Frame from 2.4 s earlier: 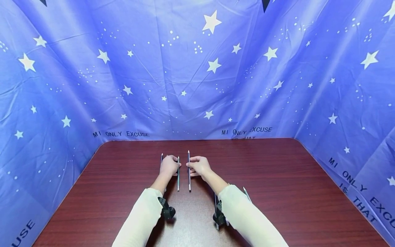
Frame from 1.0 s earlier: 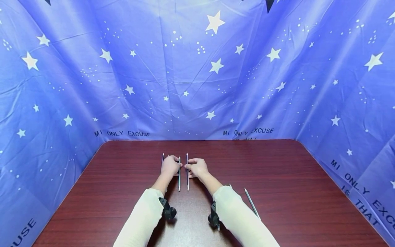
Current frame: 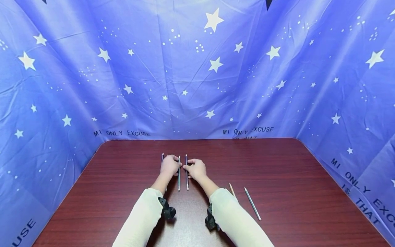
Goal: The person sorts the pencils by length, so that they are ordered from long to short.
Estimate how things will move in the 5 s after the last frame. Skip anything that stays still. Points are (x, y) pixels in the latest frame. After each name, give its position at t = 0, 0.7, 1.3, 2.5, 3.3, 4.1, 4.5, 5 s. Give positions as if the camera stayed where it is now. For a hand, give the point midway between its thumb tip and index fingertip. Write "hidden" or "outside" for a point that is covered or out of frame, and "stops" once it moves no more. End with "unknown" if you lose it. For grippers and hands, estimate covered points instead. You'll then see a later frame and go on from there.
left hand: (183, 162) (183, 162) (183, 163) (183, 162) (191, 163) (205, 174) (213, 186) (221, 200)
right hand: (187, 165) (187, 165) (186, 166) (189, 164) (198, 165) (214, 174) (221, 183) (224, 196)

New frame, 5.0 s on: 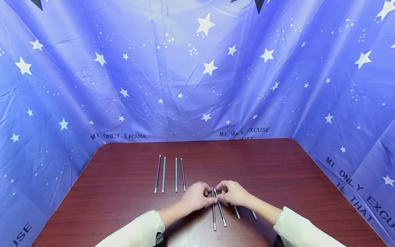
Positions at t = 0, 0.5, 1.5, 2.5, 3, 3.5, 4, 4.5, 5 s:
black pencil: (214, 209) (212, 209) (206, 204) (203, 202) (203, 198) (204, 197) (203, 192) (199, 183) (195, 172)
short dark blue pencil: (220, 207) (221, 207) (222, 207) (222, 202) (219, 196) (217, 195) (218, 193) stops
left hand: (216, 199) (216, 202) (211, 198) (207, 194) (207, 188) (206, 186) (205, 181) (202, 173) (197, 164)
right hand: (219, 195) (218, 197) (218, 199) (218, 195) (217, 188) (216, 187) (217, 184) stops

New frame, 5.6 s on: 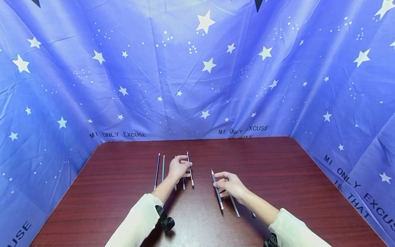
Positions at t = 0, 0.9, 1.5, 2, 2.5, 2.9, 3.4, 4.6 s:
short dark blue pencil: (217, 189) (217, 189) (217, 187) (216, 183) (214, 176) (212, 172) (210, 171) (204, 169)
right hand: (217, 181) (216, 181) (217, 180) (216, 176) (215, 170) (213, 166) (211, 164) (204, 163)

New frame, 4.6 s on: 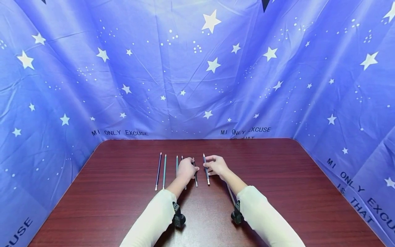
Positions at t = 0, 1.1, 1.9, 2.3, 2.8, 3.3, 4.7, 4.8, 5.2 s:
black pencil: (196, 172) (195, 173) (197, 172) (196, 175) (202, 177) stops
left hand: (199, 165) (199, 166) (200, 165) (200, 165) (203, 166) (214, 173) (234, 194) stops
right hand: (206, 163) (204, 165) (203, 165) (204, 164) (214, 162) (225, 164) (246, 194) stops

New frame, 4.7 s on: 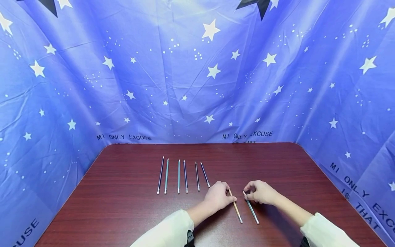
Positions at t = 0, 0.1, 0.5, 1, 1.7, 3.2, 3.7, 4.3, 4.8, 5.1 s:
yellow pencil: (235, 205) (235, 205) (233, 205) (226, 202) (225, 198) (225, 194) (224, 190) (223, 181) (220, 175) (219, 173)
short teal pencil: (251, 207) (251, 207) (252, 207) (254, 206) (253, 203) (243, 193) (242, 191) stops
left hand: (235, 198) (236, 198) (236, 198) (231, 194) (231, 191) (228, 185) (227, 182) (225, 172) (221, 167) (221, 165)
right hand: (248, 197) (248, 198) (248, 199) (249, 200) (248, 198) (241, 187) (241, 184) stops

